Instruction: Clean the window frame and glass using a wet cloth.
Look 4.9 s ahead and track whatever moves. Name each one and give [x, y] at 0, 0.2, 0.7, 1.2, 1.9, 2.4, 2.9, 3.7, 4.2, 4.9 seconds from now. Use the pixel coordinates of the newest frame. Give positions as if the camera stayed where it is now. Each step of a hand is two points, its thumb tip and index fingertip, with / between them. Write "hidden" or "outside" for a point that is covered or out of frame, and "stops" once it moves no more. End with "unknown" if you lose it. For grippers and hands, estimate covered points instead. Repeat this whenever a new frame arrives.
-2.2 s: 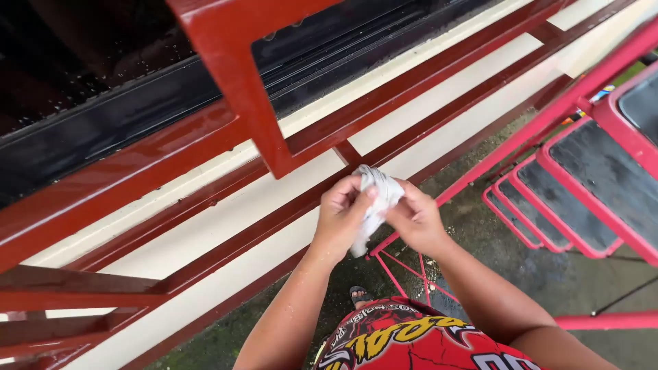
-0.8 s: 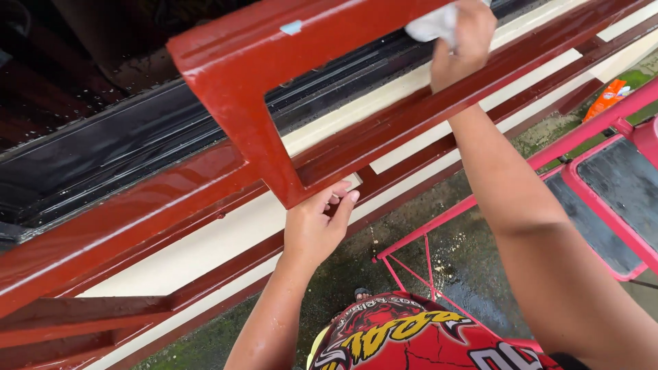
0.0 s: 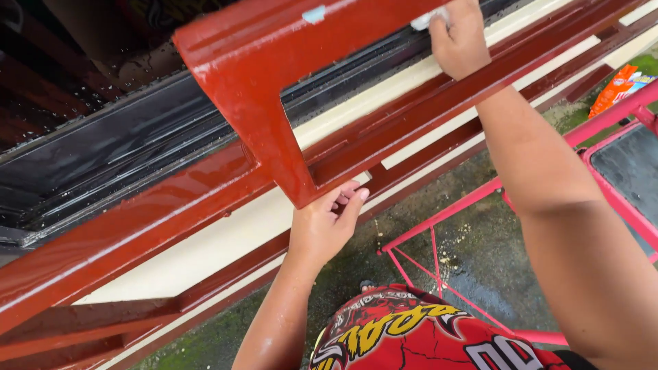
white cleaning cloth: [430, 18] [422, 22] [404, 30] [388, 34] [359, 44] [329, 62] [420, 33] [371, 30] [386, 34] [393, 23]
left hand: [365, 193]/[356, 184] [364, 196]/[356, 187] [368, 195]/[359, 190] [367, 198]/[360, 193] [359, 193]/[354, 192] [361, 195]/[354, 191] [352, 187]/[347, 186] [317, 74]/[335, 63] [342, 61]/[349, 28] [342, 53]/[349, 43]

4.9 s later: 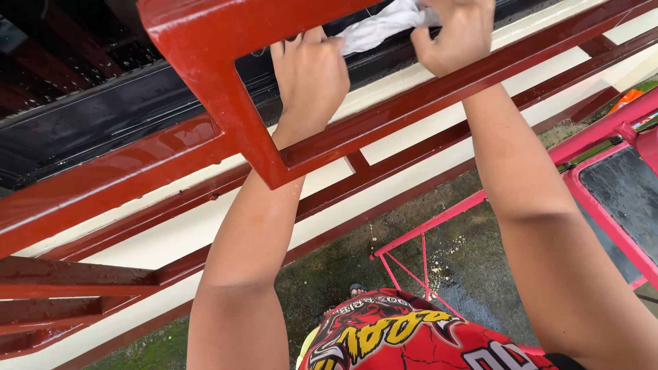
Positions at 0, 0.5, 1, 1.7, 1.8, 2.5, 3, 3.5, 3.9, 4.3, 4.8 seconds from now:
white cleaning cloth: [382, 25] [375, 33] [373, 36] [372, 36] [372, 36] [373, 34] [373, 35] [372, 35] [375, 32] [339, 42] [278, 67]
left hand: [332, 50]/[339, 41] [366, 75]/[359, 39] [371, 76]/[354, 43] [372, 81]/[356, 45] [372, 81]/[357, 45] [373, 81]/[356, 46] [373, 80]/[357, 46] [371, 79]/[356, 45] [313, 65]/[348, 41] [297, 65]/[307, 50] [220, 103]/[211, 104]
right hand: [424, 21]/[423, 8] [416, 30]/[417, 12] [415, 32]/[415, 8] [415, 32]/[415, 9] [415, 32]/[415, 9] [415, 31]/[418, 18] [415, 31]/[419, 17] [416, 30]/[417, 11] [416, 24]/[413, 12] [381, 36]/[387, 26] [308, 77]/[302, 61]

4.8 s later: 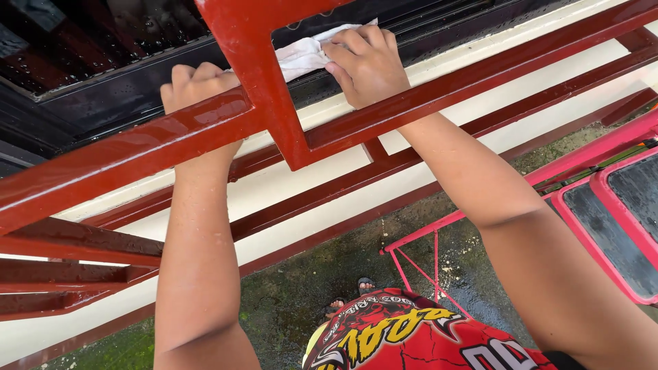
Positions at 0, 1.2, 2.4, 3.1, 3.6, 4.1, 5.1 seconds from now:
white cleaning cloth: [301, 57] [262, 62] [180, 97] [193, 88] [196, 130] [356, 51] [357, 30]
left hand: [243, 90]/[235, 91] [243, 84]/[241, 81] [156, 116]/[132, 121] [145, 129]/[150, 130] [161, 126]/[156, 109] [320, 75]/[317, 60] [308, 41]/[313, 31]
right hand: [330, 67]/[325, 51] [344, 60]/[331, 57] [244, 102]/[236, 77] [248, 101]/[242, 75] [276, 61]/[270, 60] [421, 34]/[402, 17] [426, 10]/[416, 13]

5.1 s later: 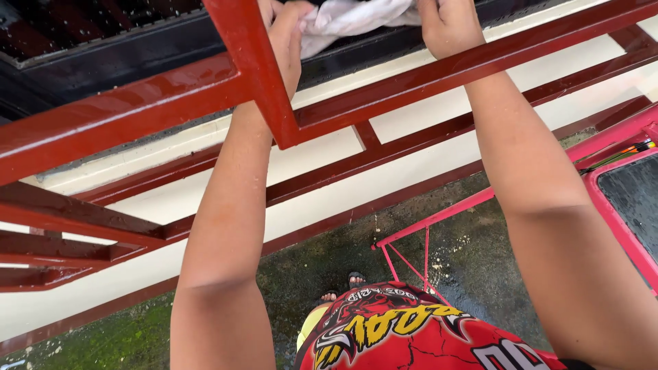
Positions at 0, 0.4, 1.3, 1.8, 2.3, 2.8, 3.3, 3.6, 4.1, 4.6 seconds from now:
white cleaning cloth: [355, 17] [365, 30] [360, 32] [363, 28] [413, 10] [419, 15] [419, 13] [378, 42] [185, 354] outside
left hand: [304, 26]/[310, 16] [312, 23]/[307, 0] [319, 55]/[323, 40] [318, 49]/[324, 41] [378, 9]/[384, 2] [387, 27]/[390, 18] [383, 20]/[387, 15] [335, 38]/[343, 41] outside outside

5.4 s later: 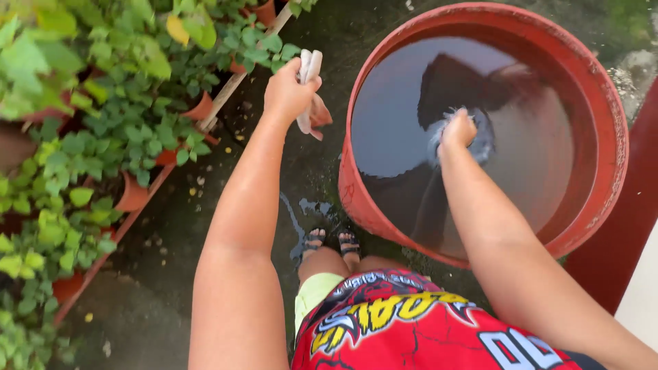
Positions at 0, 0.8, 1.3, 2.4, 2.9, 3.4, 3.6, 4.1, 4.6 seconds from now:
white cleaning cloth: [311, 92] [350, 12] [353, 15] [455, 54] [441, 97] [449, 100] [435, 103] [423, 123] [442, 111]
left hand: [317, 83]/[307, 72] [363, 12]/outside outside unknown
right hand: [459, 107]/[451, 108] [424, 66]/[414, 68] [447, 52]/[443, 58] [458, 77]/[465, 71] [446, 127]/[465, 126] [425, 79]/[429, 87] [443, 87]/[444, 97] [442, 136]/[454, 135] [491, 128]/[488, 122]

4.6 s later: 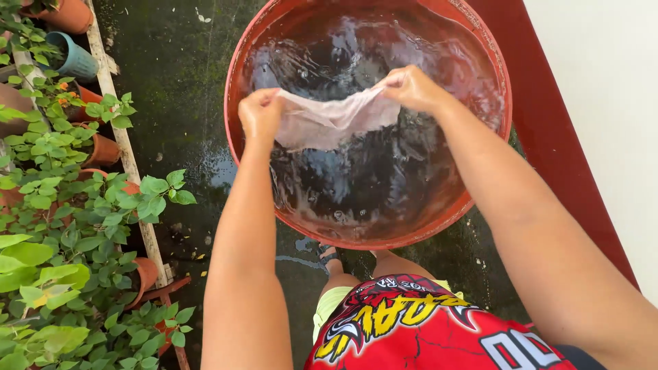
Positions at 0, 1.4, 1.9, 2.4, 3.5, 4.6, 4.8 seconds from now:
white cleaning cloth: [334, 117] [322, 55] [322, 120] [360, 101] [470, 192] [221, 193] [182, 254]
left hand: [279, 98]/[277, 92] outside/[210, 4] [329, 167]/[318, 125] [368, 131]/[355, 101] [495, 171]/[496, 166] [192, 134]/[208, 126] [147, 179]/[167, 168]
right hand: [381, 94]/[374, 91] [407, 54]/[402, 52] [368, 154]/[360, 127] [380, 88]/[380, 71] [491, 177]/[459, 174] [226, 208]/[238, 196] [180, 304]/[167, 265]

